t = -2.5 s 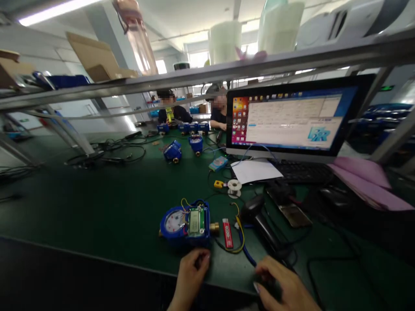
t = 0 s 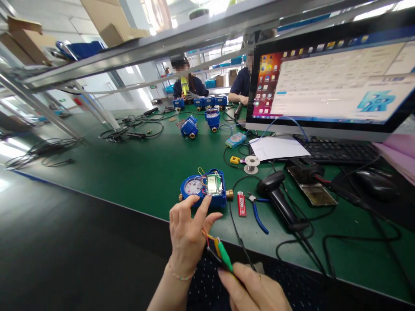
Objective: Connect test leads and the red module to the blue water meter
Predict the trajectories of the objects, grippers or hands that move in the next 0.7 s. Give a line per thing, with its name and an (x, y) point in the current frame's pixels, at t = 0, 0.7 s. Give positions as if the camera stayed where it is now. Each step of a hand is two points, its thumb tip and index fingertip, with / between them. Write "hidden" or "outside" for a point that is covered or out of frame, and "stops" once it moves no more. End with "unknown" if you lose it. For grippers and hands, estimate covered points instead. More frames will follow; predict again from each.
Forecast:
yellow and green clip test leads: (222, 252) (199, 223)
left hand: (213, 212)/(210, 200) (211, 189)/(208, 190)

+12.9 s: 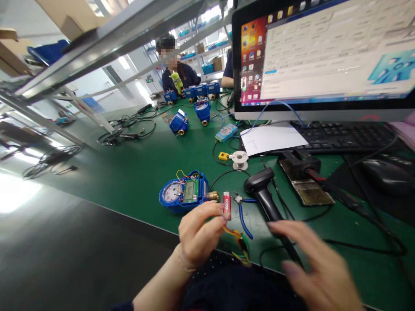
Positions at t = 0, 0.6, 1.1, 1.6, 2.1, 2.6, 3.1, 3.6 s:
yellow and green clip test leads: (242, 245) (224, 248) (213, 246) (208, 241) (204, 237) (211, 243) stops
red lighter: (227, 205) (227, 205) (227, 205) (225, 196) (241, 200) (239, 219) (235, 223) (233, 223)
left hand: (225, 219)/(227, 220) (219, 219)/(216, 204) (211, 217)/(211, 214) unknown
right hand: (274, 253)/(269, 227) (228, 238)/(229, 249) (225, 214)/(226, 214) (234, 204)/(226, 198) (240, 197)/(226, 201) (236, 199)/(235, 227) (231, 204)/(231, 230) (230, 202)/(229, 229)

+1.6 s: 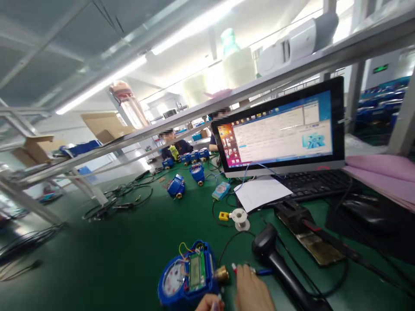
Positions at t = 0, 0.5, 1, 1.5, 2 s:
red lighter: (235, 272) (253, 273) (258, 305) outside outside
right hand: (249, 284)/(237, 277) (250, 268)/(238, 280) (248, 273)/outside (245, 284)/outside (243, 280)/outside

